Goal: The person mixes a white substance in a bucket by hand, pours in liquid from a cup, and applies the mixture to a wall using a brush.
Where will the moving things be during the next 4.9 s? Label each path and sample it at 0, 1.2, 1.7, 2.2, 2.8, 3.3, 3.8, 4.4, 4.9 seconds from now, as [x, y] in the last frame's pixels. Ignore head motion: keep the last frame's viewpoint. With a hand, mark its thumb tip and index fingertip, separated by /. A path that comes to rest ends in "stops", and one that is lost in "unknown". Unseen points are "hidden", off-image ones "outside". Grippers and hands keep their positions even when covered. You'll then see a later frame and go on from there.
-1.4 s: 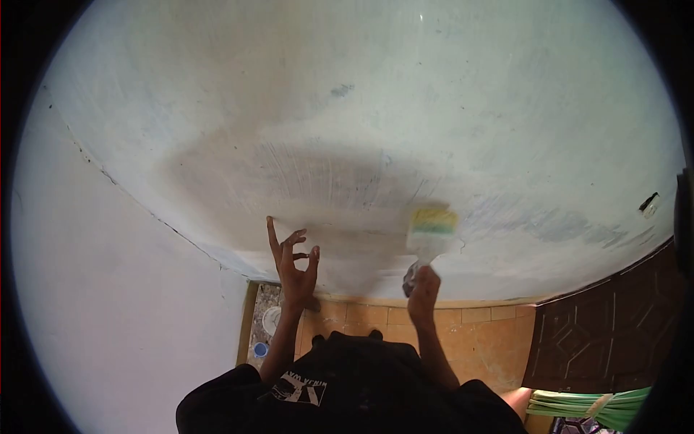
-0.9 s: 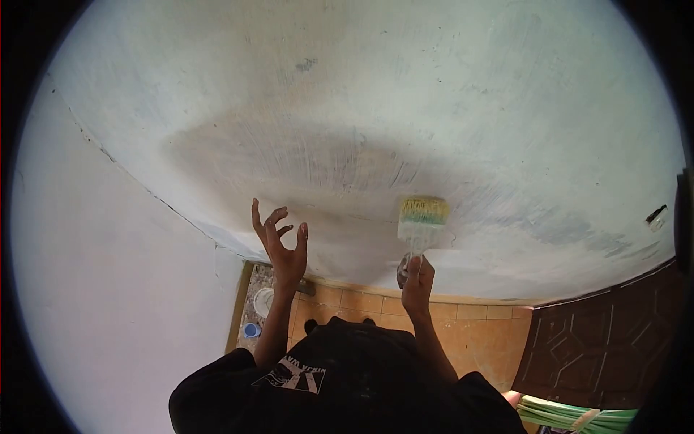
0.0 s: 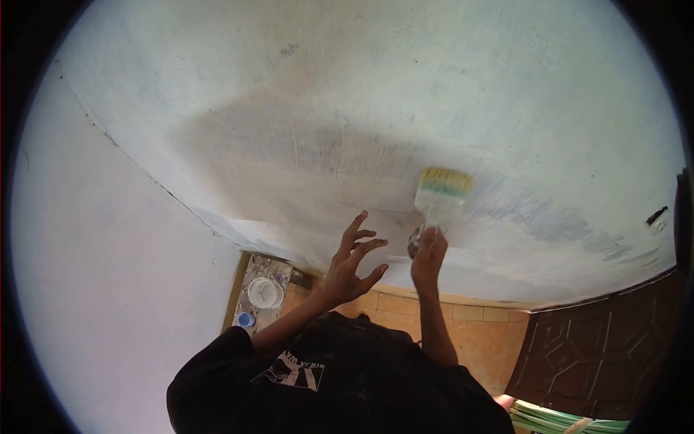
wide paintbrush with yellow-green bristles: [438, 207] [393, 228] [382, 222] [386, 222] [409, 237] [430, 236] [447, 242] [480, 247] [493, 249]
left hand: [383, 264]/[385, 242] [346, 262]/[343, 240] [340, 263]/[337, 242] [330, 253]/[328, 233] [333, 272]/[332, 253] [354, 274]/[354, 255] [396, 275]/[396, 258] [420, 273]/[420, 256] [435, 279]/[438, 261]
right hand: [433, 225]/[417, 240] [391, 246]/[380, 261] [375, 241]/[365, 255] [382, 237]/[371, 255] [408, 256]/[393, 270] [426, 256]/[411, 270] [446, 258]/[434, 274] [479, 264]/[464, 280] [492, 266]/[479, 282]

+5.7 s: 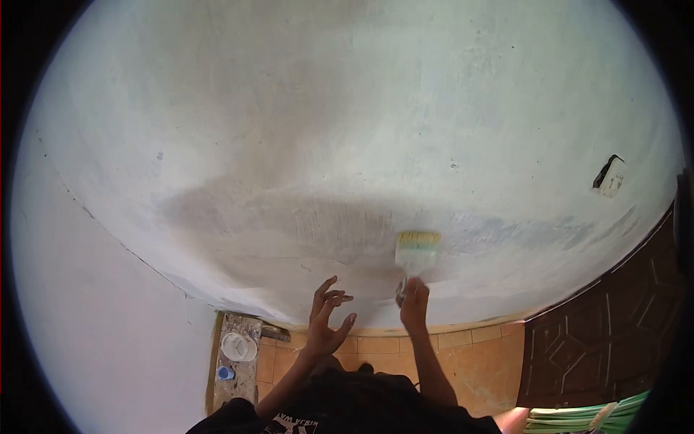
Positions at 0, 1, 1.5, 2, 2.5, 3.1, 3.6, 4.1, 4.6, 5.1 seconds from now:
wide paintbrush with yellow-green bristles: [415, 260] [432, 259] [445, 258] [467, 253] [479, 256] [466, 277] [469, 278] [462, 280] [444, 287] [455, 288]
left hand: [352, 315]/[350, 298] [346, 320]/[346, 303] [356, 338]/[357, 323] [392, 324]/[392, 309] [414, 322]/[413, 308] [423, 314]/[425, 302] [435, 320]/[436, 307] [422, 329]/[424, 316] [417, 332]/[419, 318] [416, 343]/[418, 330]
right hand: [412, 276]/[405, 293] [428, 276]/[417, 294] [441, 277]/[429, 294] [467, 270]/[456, 289] [479, 270]/[469, 288] [467, 293]/[461, 308] [468, 294]/[463, 308] [465, 295]/[456, 311] [447, 304]/[439, 320] [457, 302]/[450, 318]

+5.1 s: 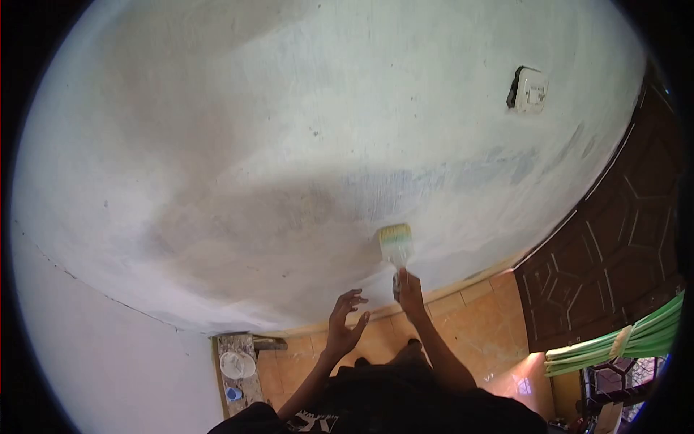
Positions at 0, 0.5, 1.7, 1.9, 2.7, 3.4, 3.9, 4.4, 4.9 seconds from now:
wide paintbrush with yellow-green bristles: [397, 252] [433, 231] [489, 183] [476, 198] [501, 178] [482, 201] [482, 212] [490, 211] [504, 207]
left hand: [368, 314]/[365, 301] [397, 289]/[396, 275] [454, 254]/[452, 241] [455, 255]/[452, 243] unknown
right hand: [403, 265]/[401, 283] [438, 247]/[434, 266] [490, 200]/[492, 215] [474, 216]/[476, 227] [505, 195]/[501, 213] [487, 214]/[484, 231] [486, 226]/[484, 243] [497, 222]/[490, 240] [509, 219]/[507, 235]

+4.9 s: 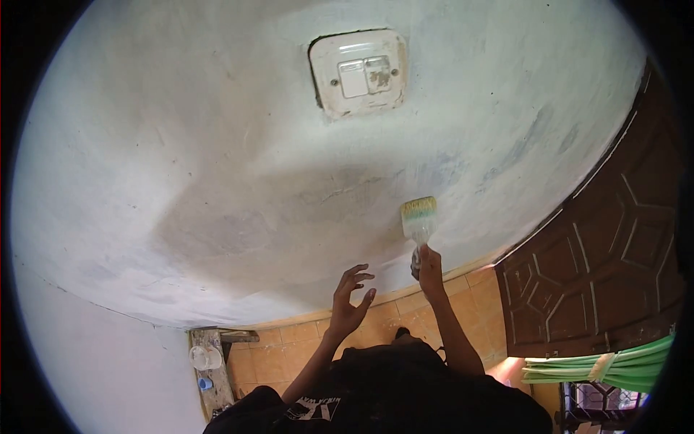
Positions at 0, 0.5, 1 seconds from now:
wide paintbrush with yellow-green bristles: [419, 227] [437, 222] [444, 224]
left hand: [374, 293]/[372, 279] [406, 267]/[405, 252] [407, 272]/[404, 260]
right hand: [424, 243]/[422, 263] [444, 235]/[440, 255] [451, 240]/[448, 259]

